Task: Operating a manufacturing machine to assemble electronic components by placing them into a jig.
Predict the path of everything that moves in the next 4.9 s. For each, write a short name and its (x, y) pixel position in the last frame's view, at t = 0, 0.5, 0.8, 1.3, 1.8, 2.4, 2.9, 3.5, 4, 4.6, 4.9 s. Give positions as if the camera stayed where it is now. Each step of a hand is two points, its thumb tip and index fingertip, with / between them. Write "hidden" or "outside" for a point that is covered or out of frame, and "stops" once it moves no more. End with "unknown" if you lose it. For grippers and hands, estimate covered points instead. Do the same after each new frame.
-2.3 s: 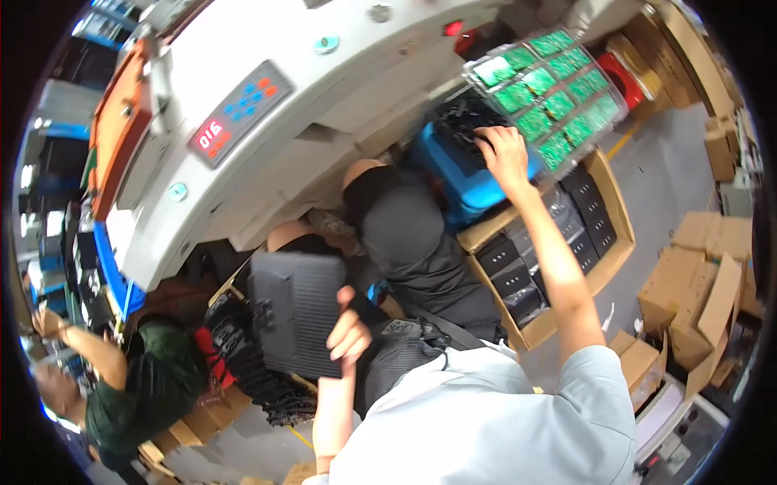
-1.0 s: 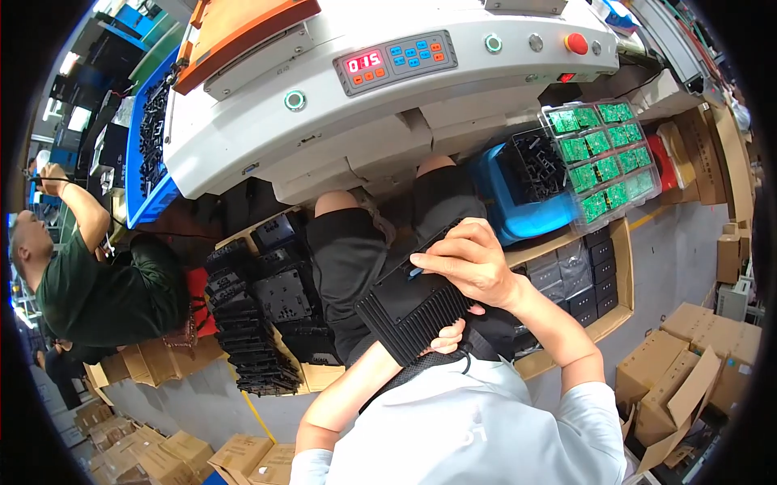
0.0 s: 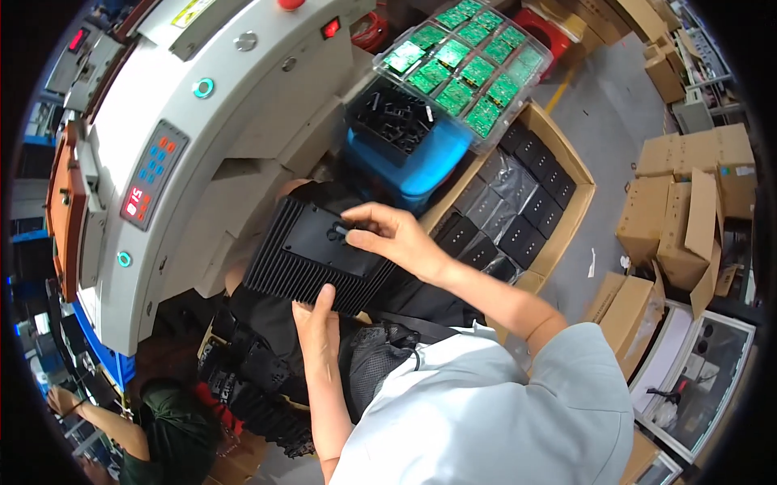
black ribbed plastic housing: (321, 256) (331, 276) (333, 282) (339, 291) (338, 302) (331, 312) (197, 208) (51, 182) (59, 195) stops
small black cover plate: hidden (453, 234) (457, 234) (367, 308) (365, 312) (351, 321) hidden hidden hidden hidden hidden
small plastic button insert: (342, 229) (353, 254) (356, 260) hidden hidden hidden hidden hidden hidden hidden hidden
left hand: (317, 284)/(312, 266) (322, 295)/(305, 276) (320, 295)/(309, 277) (317, 289)/(314, 257) (322, 291)/(319, 262) (293, 287)/(305, 256) (231, 309)/(240, 274) (290, 279)/(287, 271) stops
right hand: (353, 236)/(344, 217) (446, 230)/(474, 238) (460, 226)/(479, 235) (404, 292)/(352, 297) (395, 295)/(344, 309) (388, 309)/(342, 307) (268, 86)/(256, 102) (63, 107)/(72, 109) (71, 114)/(86, 113) (71, 90)/(73, 89) (81, 97)/(84, 96)

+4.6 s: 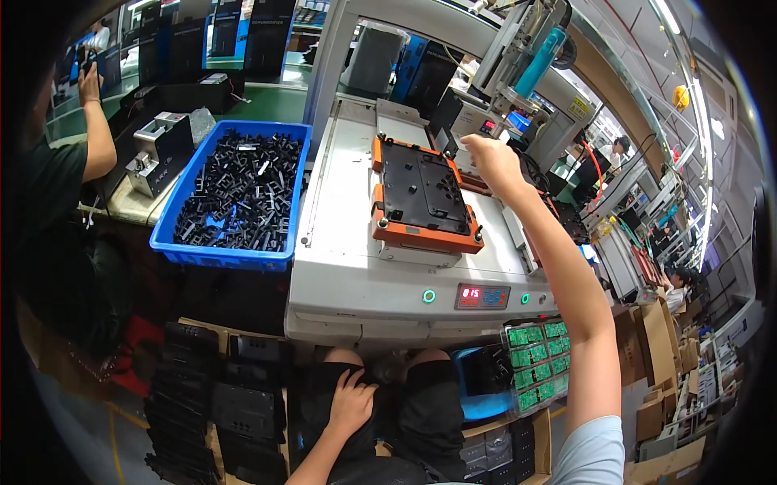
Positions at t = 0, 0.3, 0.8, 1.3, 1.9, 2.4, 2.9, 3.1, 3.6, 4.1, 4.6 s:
left hand: (371, 394)/(375, 387) (369, 394)/(372, 387) (367, 394)/(371, 387) (368, 393)/(372, 386) (363, 392)/(367, 382) (229, 461)/(209, 460) (232, 462)/(226, 474) (232, 466)/(226, 476) (244, 467)/(246, 472) (242, 475)/(233, 470) (248, 450)/(254, 432)
right hand: (464, 153)/(458, 149) (450, 158)/(443, 156) (459, 159)/(445, 154) (464, 172)/(466, 166) (468, 234)/(469, 219) (492, 316)/(522, 296) (430, 326)/(460, 295) (389, 328)/(413, 292) (400, 382)/(412, 356) (417, 396)/(438, 375) (492, 379)/(494, 376)

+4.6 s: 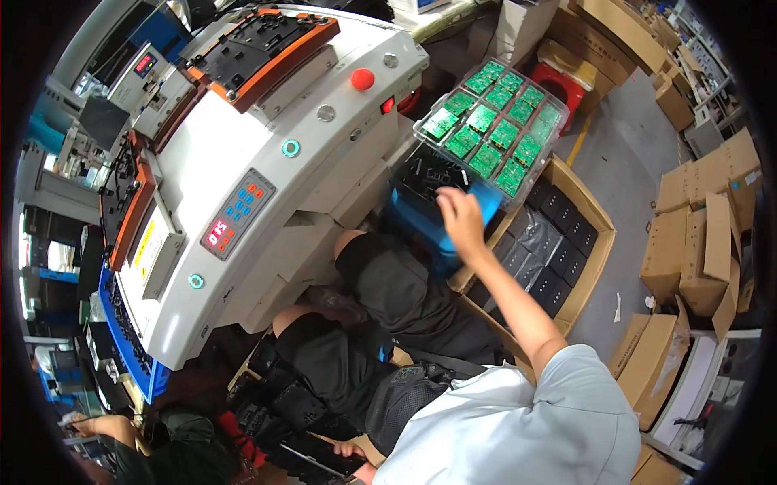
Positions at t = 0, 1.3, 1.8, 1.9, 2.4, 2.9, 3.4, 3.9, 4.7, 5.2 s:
black ribbed plastic housing: (318, 456) (327, 318) (339, 297) (337, 296) (352, 289) (352, 290) (351, 338) (348, 316) (341, 332) (349, 333)
small plastic button insert: hidden hidden hidden hidden (350, 322) (356, 311) (362, 301) (368, 292) (357, 315) (364, 315)
left hand: (321, 430)/(315, 411) (322, 341)/(315, 332) (366, 336)/(333, 316) (365, 334)/(333, 315) (372, 332)/(346, 310) (376, 331)/(348, 312) (361, 351)/(355, 328) (345, 336)/(331, 322) (336, 347)/(328, 336) (341, 349)/(328, 336)
right hand: (439, 201)/(441, 194) (358, 298)/(354, 286) (335, 326)/(334, 318) (336, 325)/(336, 317) (351, 313)/(351, 305) (351, 313)/(354, 308) (370, 344)/(367, 323) (384, 296)/(380, 291) (491, 306)/(516, 314) (498, 304)/(518, 305)

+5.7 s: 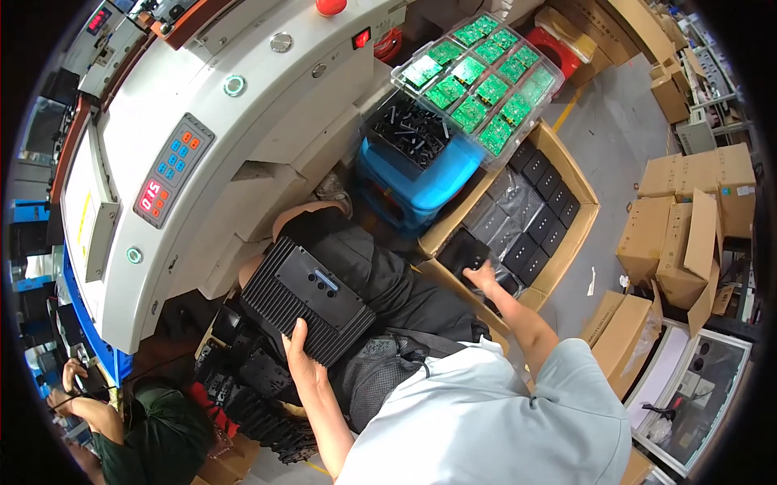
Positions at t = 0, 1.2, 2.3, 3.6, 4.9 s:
black ribbed plastic housing: (308, 301) (333, 313) (307, 294) (326, 290) (304, 292)
small black cover plate: (465, 255) (353, 326) hidden hidden hidden
left hand: (299, 319)/(290, 305) (319, 318)/(317, 285) (298, 313)/(286, 286) (312, 305)/(312, 285) (310, 301)/(308, 289)
right hand: (472, 261)/(492, 252) (387, 304)/(338, 327) outside outside outside

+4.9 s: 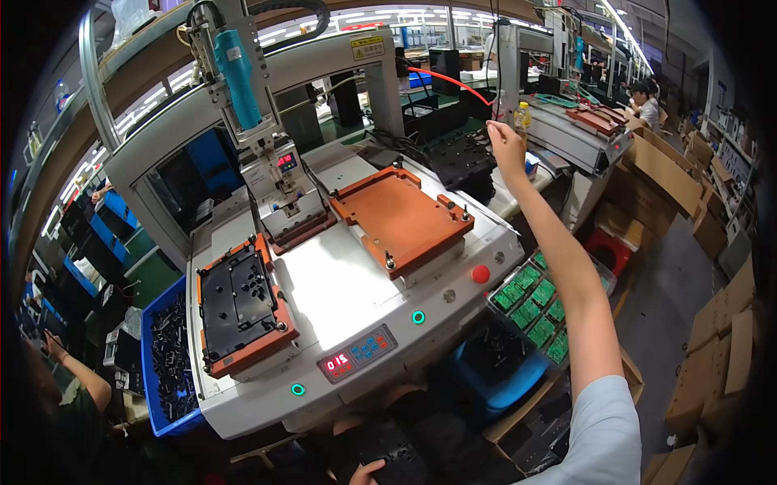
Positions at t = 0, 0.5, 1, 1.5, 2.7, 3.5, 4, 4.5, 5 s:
black ribbed plastic housing: (376, 453) (408, 433) (440, 298) (383, 201) (379, 208) stops
left hand: (382, 461)/(383, 452) (401, 443)/(394, 424) (386, 449)/(366, 418) (376, 447)/(373, 439) (372, 447)/(373, 441) (375, 446)/(375, 439) (369, 447)/(369, 441) (371, 446)/(369, 438) (347, 443)/(362, 438)
right hand: (491, 130)/(490, 128) (444, 439)/(442, 424) (507, 261)/(494, 243) (421, 166)/(423, 163) (404, 161)/(408, 163) (406, 161)/(407, 156) (459, 205)/(465, 201) (462, 206)/(459, 200) (471, 187)/(462, 179)

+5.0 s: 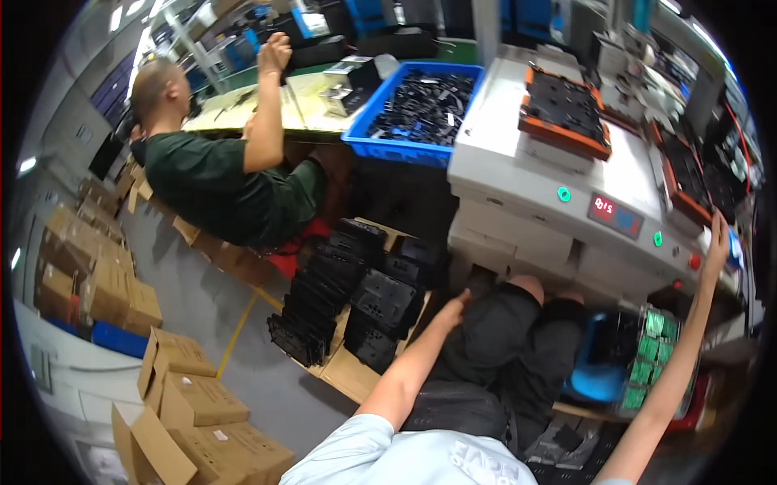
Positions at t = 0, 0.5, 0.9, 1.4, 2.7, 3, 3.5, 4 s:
black ribbed plastic housing: (565, 105) (565, 105) (565, 105) (565, 105) (565, 105) (573, 106) (573, 85) (729, 162)
left hand: (467, 287)/(477, 297) (430, 305)/(437, 307) (345, 317)/(337, 313) unknown
right hand: (716, 218)/(714, 208) (700, 205)/(696, 201) (710, 214)/(707, 211) (664, 246)/(685, 231) (599, 87)/(609, 101) (602, 88)/(612, 102) (602, 100)/(613, 109) (740, 189)/(737, 189)

